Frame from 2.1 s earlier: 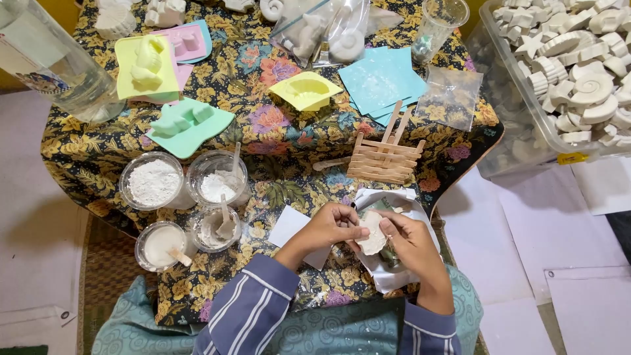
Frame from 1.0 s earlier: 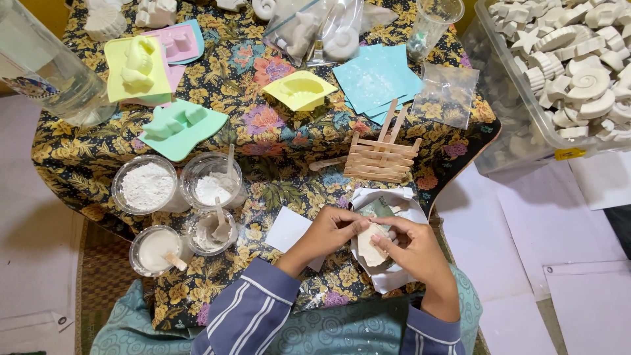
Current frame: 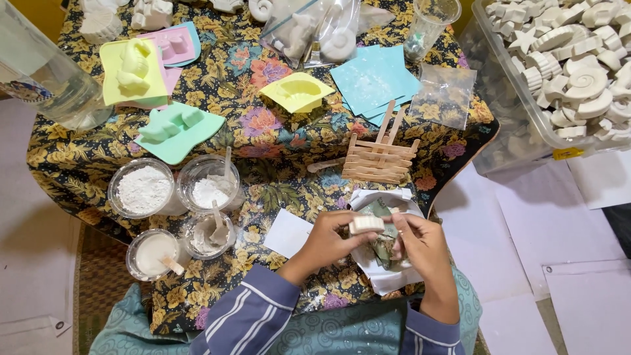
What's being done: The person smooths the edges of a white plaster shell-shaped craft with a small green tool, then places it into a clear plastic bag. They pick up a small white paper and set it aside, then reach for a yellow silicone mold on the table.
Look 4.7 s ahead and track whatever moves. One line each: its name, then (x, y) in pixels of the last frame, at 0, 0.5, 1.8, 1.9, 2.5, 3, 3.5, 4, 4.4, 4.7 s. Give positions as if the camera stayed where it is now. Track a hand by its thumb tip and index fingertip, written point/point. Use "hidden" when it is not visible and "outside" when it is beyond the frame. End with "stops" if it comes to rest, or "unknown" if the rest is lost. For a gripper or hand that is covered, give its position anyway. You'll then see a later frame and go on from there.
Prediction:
white plaster scallop shell: (366, 226) (374, 233) (371, 232) (372, 236) (369, 228) (368, 229) (370, 232) (369, 237) (370, 243) (371, 247)
small green sandpaper piece: (392, 218) (392, 215) (400, 230) (399, 215) (408, 216) (392, 222) (394, 222) (392, 222) (391, 229) (387, 223)
left hand: (373, 238)/(373, 223) (367, 221)/(379, 231) (366, 231)/(375, 226) (370, 236)/(378, 226) (358, 225)/(372, 215) (359, 225)/(373, 204) (362, 224)/(377, 208) (363, 226)/(378, 212) (363, 236)/(374, 224) (366, 238)/(377, 226)
right hand: (396, 216)/(383, 220) (396, 217)/(381, 211) (396, 238)/(392, 234) (404, 218)/(394, 215) (413, 220)/(412, 217) (387, 222)/(385, 208) (384, 224)/(383, 224) (384, 225)/(382, 220) (383, 230)/(380, 225) (381, 225)/(380, 222)

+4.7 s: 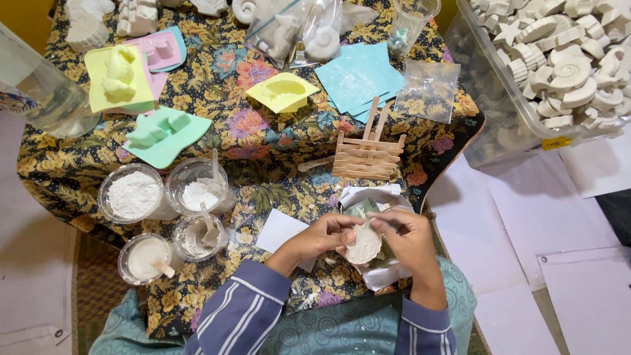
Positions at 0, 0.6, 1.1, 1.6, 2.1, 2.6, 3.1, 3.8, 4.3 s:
white plaster scallop shell: (362, 244) (359, 221) (359, 225) (361, 230) (361, 230) (364, 233) (357, 222) stops
small green sandpaper piece: (376, 219) (384, 212) (382, 215) (381, 214) (394, 204) (386, 205) (399, 206) (380, 213) (380, 210)
left hand: (356, 234)/(368, 222) (356, 226)/(364, 198) (361, 230)/(370, 205) (362, 235)/(371, 211) (356, 233)/(369, 209) (359, 238)/(370, 208) (351, 232)/(359, 198) (350, 234)/(357, 202) (352, 232)/(359, 195)
right hand: (370, 221)/(369, 217) (378, 214)/(381, 212) (372, 218)/(373, 213) (372, 217)/(372, 215) (400, 207)/(393, 198) (378, 207)/(373, 218) (399, 209)/(403, 195) (372, 214)/(384, 224) (373, 213)/(385, 222)

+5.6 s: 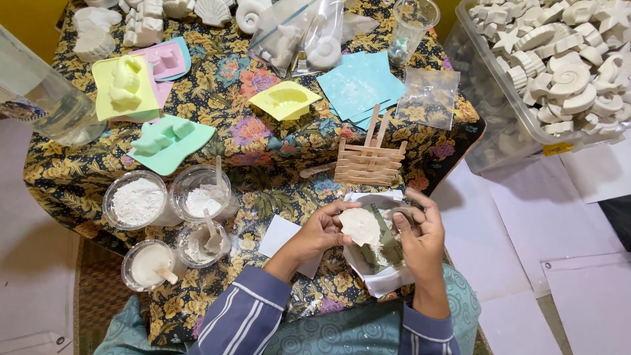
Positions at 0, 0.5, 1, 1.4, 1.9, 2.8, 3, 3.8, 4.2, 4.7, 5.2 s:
small green sandpaper piece: (400, 214) (378, 222) (382, 221) (402, 213) (390, 211) (402, 209) (397, 217) (374, 226) stops
left hand: (353, 240)/(359, 204) (355, 245)/(354, 207) (352, 249)/(356, 214) (353, 245)/(355, 207) (355, 245)/(355, 208) (352, 235)/(350, 217) (353, 231)/(351, 211) (363, 246)/(364, 224) (361, 243)/(362, 220) (361, 242)/(362, 220) (354, 227)/(353, 213)
right hand: (399, 213)/(409, 191) (380, 219)/(390, 227) (383, 220)/(395, 230) (405, 218)/(404, 205) (386, 207)/(375, 218) (397, 211)/(401, 197) (387, 219)/(389, 219) (372, 227)/(383, 233) (369, 230)/(379, 235) (371, 226)/(383, 232) (374, 224)/(383, 226)

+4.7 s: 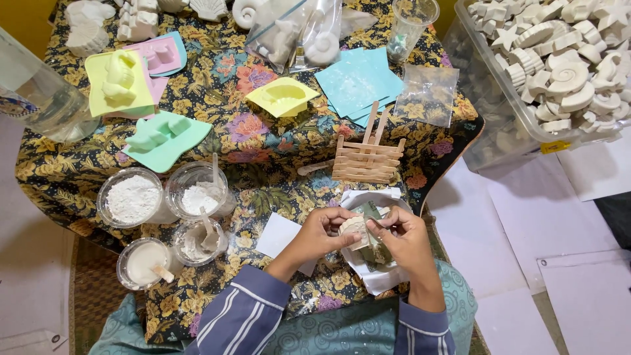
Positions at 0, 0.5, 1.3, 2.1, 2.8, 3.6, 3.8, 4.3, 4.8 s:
white plaster scallop shell: (354, 232) (354, 220) (349, 214) stops
small green sandpaper piece: (372, 219) (373, 219) (393, 205) (365, 217) (362, 222) (356, 232) (368, 216) (385, 212) (369, 216)
left hand: (359, 239)/(360, 217) (352, 225)/(351, 210) (348, 216)/(342, 206) (353, 215)/(348, 196) stops
right hand: (369, 224)/(382, 229) (373, 221)/(381, 224) (388, 205)/(391, 202) (364, 218)/(370, 219) (358, 222)/(364, 225) (356, 234)/(361, 232) (365, 218)/(370, 223) (379, 212)/(377, 209) (360, 213)/(362, 221)

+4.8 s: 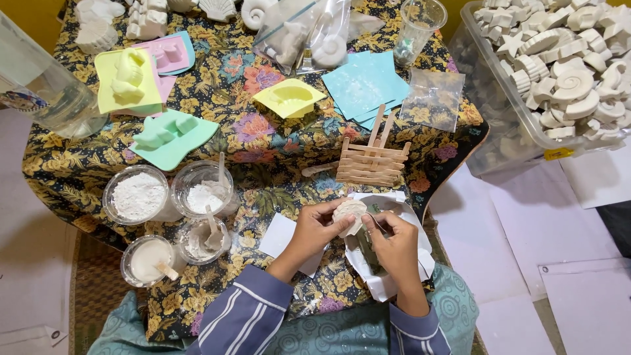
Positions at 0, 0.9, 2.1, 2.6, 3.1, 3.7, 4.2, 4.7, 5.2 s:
white plaster scallop shell: (349, 217) (350, 219) (351, 228) (351, 227) (358, 227) (351, 209) stops
small green sandpaper piece: (373, 219) (374, 221) (372, 225) (388, 211) (390, 212) (371, 218) (365, 231) (369, 232) (381, 210)
left hand: (356, 219)/(351, 196) (354, 216)/(354, 200) (357, 224)/(360, 208) (355, 223)/(358, 208) (359, 230)/(357, 209) (353, 221)/(348, 188) (352, 223)/(350, 190) stops
right hand: (364, 216)/(365, 223) (371, 220)/(369, 220) (368, 225)/(377, 228) (384, 207)/(387, 209) (385, 204)/(377, 204) (368, 218)/(374, 222) (358, 235)/(364, 234) (358, 235)/(363, 236) (389, 216)/(372, 203)

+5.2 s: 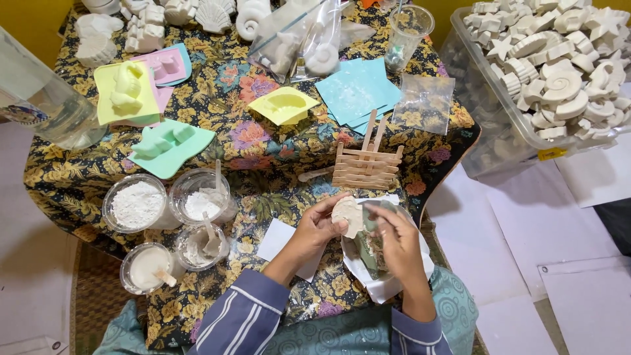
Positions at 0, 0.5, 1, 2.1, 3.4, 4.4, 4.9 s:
white plaster scallop shell: (347, 215) (360, 216) (355, 212) (363, 221) (351, 212) (351, 224) (352, 229)
small green sandpaper piece: (376, 212) (387, 214) (398, 216) (386, 219) (355, 229) (368, 227) (367, 234)
left hand: (351, 223)/(349, 193) (338, 218)/(358, 215) (341, 215)/(352, 201) (348, 220)/(357, 206) (345, 225)/(344, 210) (349, 222)/(354, 212) (349, 227)/(354, 217)
right hand: (384, 218)/(367, 205) (366, 224)/(364, 216) (399, 218)/(400, 205) (384, 216)/(382, 218) (352, 229)/(363, 235) (365, 228)/(378, 234) (364, 234)/(377, 239)

